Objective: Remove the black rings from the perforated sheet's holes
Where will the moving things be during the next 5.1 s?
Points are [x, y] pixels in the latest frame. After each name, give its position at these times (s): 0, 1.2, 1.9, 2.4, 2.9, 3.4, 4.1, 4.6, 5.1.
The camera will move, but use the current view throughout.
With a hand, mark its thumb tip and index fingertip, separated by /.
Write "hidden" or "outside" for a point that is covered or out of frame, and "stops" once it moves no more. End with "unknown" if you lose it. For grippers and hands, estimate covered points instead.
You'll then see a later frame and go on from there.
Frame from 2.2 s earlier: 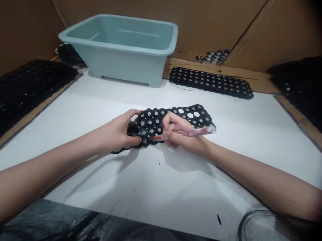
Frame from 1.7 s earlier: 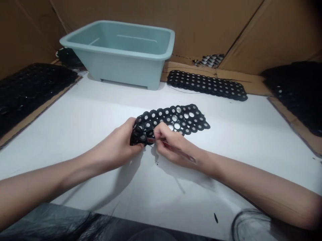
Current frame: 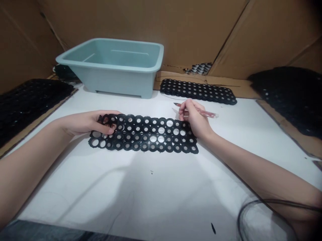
black perforated rubber sheet: [144, 133] [141, 133] [142, 134] [139, 136] [142, 138] [143, 138] [142, 136] [137, 135] [139, 138]
red craft knife: [196, 111] [203, 109] [205, 110] [204, 111] [202, 112] [198, 113] [212, 135] [193, 134] [207, 132]
left hand: [117, 129]/[123, 124] [113, 129]/[122, 120] [105, 130]/[117, 121] [100, 130]/[114, 121] [112, 113]/[113, 111] [177, 126]/[173, 129] [174, 122]/[172, 126] [173, 123]/[170, 127] [173, 127]/[168, 125]
right hand: [187, 97]/[183, 110] [195, 94]/[187, 107] [198, 92]/[189, 107] [198, 94]/[188, 108] [196, 95]/[187, 109] [190, 100]/[184, 105] [194, 125]/[192, 124] [183, 127]/[184, 134] [193, 132]/[199, 138]

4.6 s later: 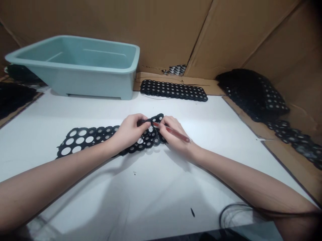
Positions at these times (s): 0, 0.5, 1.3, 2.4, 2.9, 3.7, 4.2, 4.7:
black perforated rubber sheet: [116, 139] [118, 141] [118, 142] [120, 146] [116, 144] [114, 157] stops
red craft knife: [171, 131] [182, 128] [184, 130] [185, 129] [184, 134] [186, 123] [188, 121] [189, 119]
left hand: [152, 123]/[151, 127] [153, 126]/[148, 125] [155, 137]/[150, 135] [153, 135]/[151, 137] [153, 137]/[151, 133] [152, 139]/[153, 134] [149, 133]/[150, 132] [147, 132]/[148, 131]
right hand: [162, 126]/[163, 132] [170, 129]/[175, 134] [168, 131]/[174, 135] [167, 127]/[175, 133] [167, 134]/[174, 136] [175, 122]/[181, 126] [177, 121]/[182, 122] [179, 118]/[182, 121]

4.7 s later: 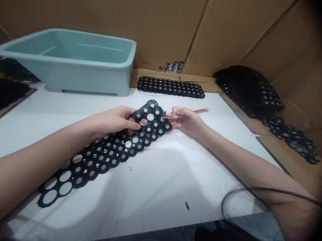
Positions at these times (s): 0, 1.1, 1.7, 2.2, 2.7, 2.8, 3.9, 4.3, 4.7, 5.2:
black perforated rubber sheet: [110, 151] [101, 151] [100, 160] [99, 160] [98, 161] [98, 162] [103, 161] [107, 159] [110, 158] [116, 155]
red craft knife: [185, 114] [180, 119] [179, 123] [179, 123] [174, 133] [172, 134] [164, 141] [171, 137] [176, 138] [175, 133]
small black ring: hidden hidden hidden hidden hidden hidden hidden [141, 117] [61, 6] hidden
left hand: [143, 127]/[144, 127] [130, 125]/[139, 116] [149, 129]/[158, 118] [147, 122]/[148, 123] [148, 124]/[148, 127] [148, 125]/[148, 129] [146, 126]/[150, 119] [140, 117]/[140, 121] [59, 8]/[64, 16] [60, 76]/[59, 88]
right hand: [175, 113]/[179, 116] [167, 117]/[174, 123] [163, 119]/[169, 126] [164, 117]/[170, 126] [160, 125]/[160, 129] [159, 125]/[159, 129] [150, 132]/[150, 132] [152, 132]/[154, 132] [155, 128]/[161, 135] [160, 129]/[165, 126]

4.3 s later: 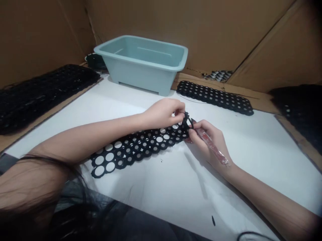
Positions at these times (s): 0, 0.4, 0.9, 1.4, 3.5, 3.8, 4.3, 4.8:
black perforated rubber sheet: [144, 144] [148, 143] [150, 143] [157, 140] [160, 121] stops
red craft knife: [210, 143] [216, 146] [214, 141] [226, 142] [216, 140] [216, 140] [216, 139] [202, 130]
small black ring: [184, 116] [151, 19] hidden hidden hidden hidden hidden hidden
left hand: [183, 116]/[181, 120] [150, 20]/[150, 26] [138, 71]/[130, 79] [121, 141]/[116, 141] [134, 111]/[144, 101] stops
right hand: [190, 133]/[191, 134] [195, 130]/[198, 138] [197, 133]/[203, 131] [208, 129]/[216, 133] [211, 126]/[211, 134] stops

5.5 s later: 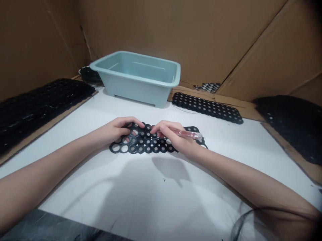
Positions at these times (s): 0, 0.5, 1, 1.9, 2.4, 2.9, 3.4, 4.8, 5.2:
red craft knife: [181, 133] [175, 132] [166, 135] [177, 126] [176, 134] [169, 142] [167, 140] [164, 150] [167, 143]
left hand: [133, 133]/[144, 126] [139, 129]/[141, 126] [143, 133]/[149, 131] [138, 129]/[140, 132] [145, 136]/[139, 135] [144, 139]/[135, 138] [142, 135]/[131, 133] [141, 143]/[139, 133] [135, 140]/[132, 139]
right hand: [161, 126]/[154, 134] [162, 128]/[161, 129] [156, 130]/[157, 129] [167, 126]/[168, 124] [164, 131]/[164, 130] [157, 137]/[158, 135] [155, 134]/[159, 138] [150, 141]/[156, 148] [154, 139]/[162, 148]

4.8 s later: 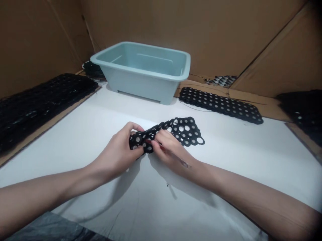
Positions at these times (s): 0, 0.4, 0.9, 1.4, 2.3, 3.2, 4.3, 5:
red craft knife: [169, 153] [172, 145] [172, 147] [169, 156] [176, 145] [177, 149] [185, 133] [181, 141]
left hand: [143, 144]/[142, 132] [137, 140]/[134, 139] [141, 140]/[136, 136] [138, 146]/[137, 143] [144, 144]/[138, 133] [147, 145]/[147, 138] [144, 149]/[146, 143] [142, 147]/[149, 139]
right hand: [153, 142]/[160, 150] [157, 140]/[166, 150] [157, 143]/[166, 152] [154, 146]/[159, 154] [157, 141]/[162, 150] [160, 144]/[164, 154] [168, 132]/[173, 141] [162, 135]/[166, 146]

